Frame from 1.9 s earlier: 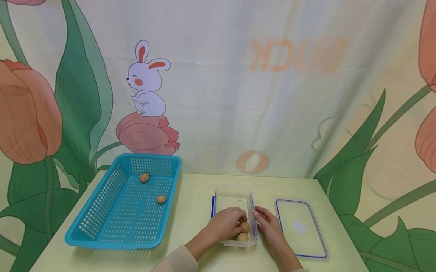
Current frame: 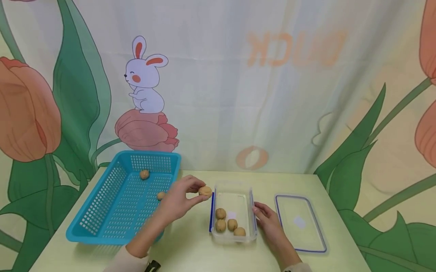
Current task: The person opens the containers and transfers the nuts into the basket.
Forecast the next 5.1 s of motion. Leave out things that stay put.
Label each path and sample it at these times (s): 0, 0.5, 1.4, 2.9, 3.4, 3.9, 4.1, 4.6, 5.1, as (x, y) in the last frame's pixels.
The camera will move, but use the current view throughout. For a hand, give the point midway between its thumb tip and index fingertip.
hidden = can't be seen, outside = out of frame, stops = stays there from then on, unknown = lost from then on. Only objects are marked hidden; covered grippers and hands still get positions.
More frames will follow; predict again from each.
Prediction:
brown walnut: (205, 192) (169, 183) (149, 187) (148, 188) (151, 198) stops
left hand: (208, 188) (174, 180) (156, 181) (156, 182) (155, 182) (172, 181) (187, 184) (215, 199) (233, 215)

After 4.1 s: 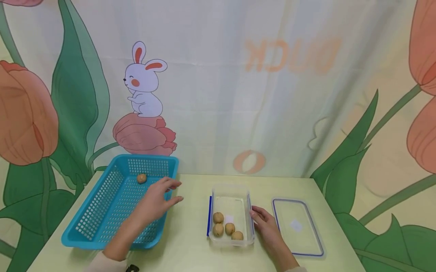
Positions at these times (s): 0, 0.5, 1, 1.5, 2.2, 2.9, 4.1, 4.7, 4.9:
brown walnut: (237, 236) (237, 236) (237, 236) (237, 236) (238, 235) (239, 235) (222, 209) (195, 196) (185, 193)
left hand: (185, 188) (212, 203) (231, 219) (238, 224) (239, 227) (239, 226) (224, 204) (200, 192) (190, 188)

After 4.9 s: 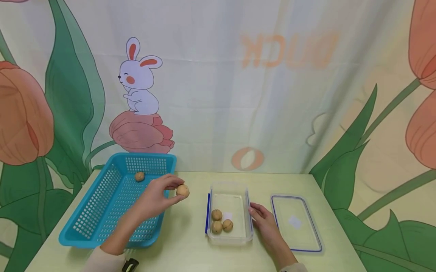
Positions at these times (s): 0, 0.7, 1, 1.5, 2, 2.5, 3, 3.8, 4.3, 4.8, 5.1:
brown walnut: (183, 191) (157, 186) (151, 186) (151, 186) (151, 188) (152, 192) (145, 212) stops
left hand: (188, 187) (163, 182) (158, 181) (156, 180) (157, 181) (156, 180) (159, 180) (198, 186) (217, 197) (230, 209) (231, 211)

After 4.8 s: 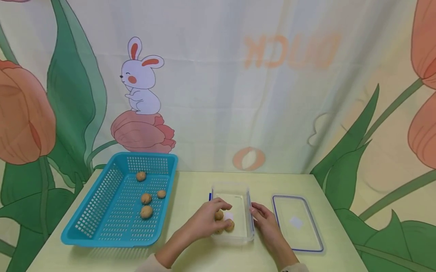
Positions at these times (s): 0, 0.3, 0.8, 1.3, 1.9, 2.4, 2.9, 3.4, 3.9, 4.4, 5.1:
brown walnut: (230, 226) (230, 226) (230, 226) (230, 226) (230, 226) (229, 225) (231, 223) (232, 217) (219, 203) (198, 193) (162, 182)
left hand: (231, 208) (232, 211) (233, 214) (231, 214) (231, 215) (230, 216) (232, 216) (233, 211) (221, 199) (202, 190) (168, 179)

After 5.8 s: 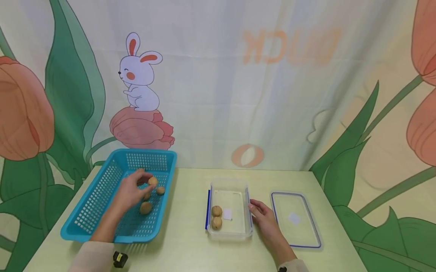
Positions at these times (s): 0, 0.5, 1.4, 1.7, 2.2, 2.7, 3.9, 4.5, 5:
brown walnut: (153, 182) (151, 183) (154, 195) stops
left hand: (159, 177) (158, 178) (161, 178) (173, 177) (199, 179) (219, 193) (223, 199) (221, 201) (220, 202)

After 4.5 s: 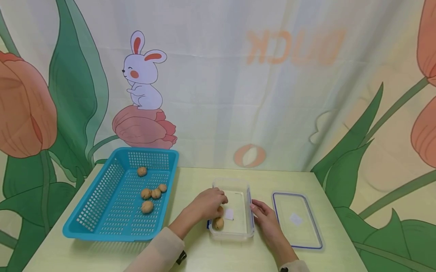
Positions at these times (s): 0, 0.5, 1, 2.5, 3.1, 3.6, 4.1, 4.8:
brown walnut: (220, 211) (220, 211) (224, 209) (185, 182) (161, 181) (154, 179) stops
left hand: (223, 200) (222, 202) (226, 200) (190, 179) (169, 177) (161, 175) stops

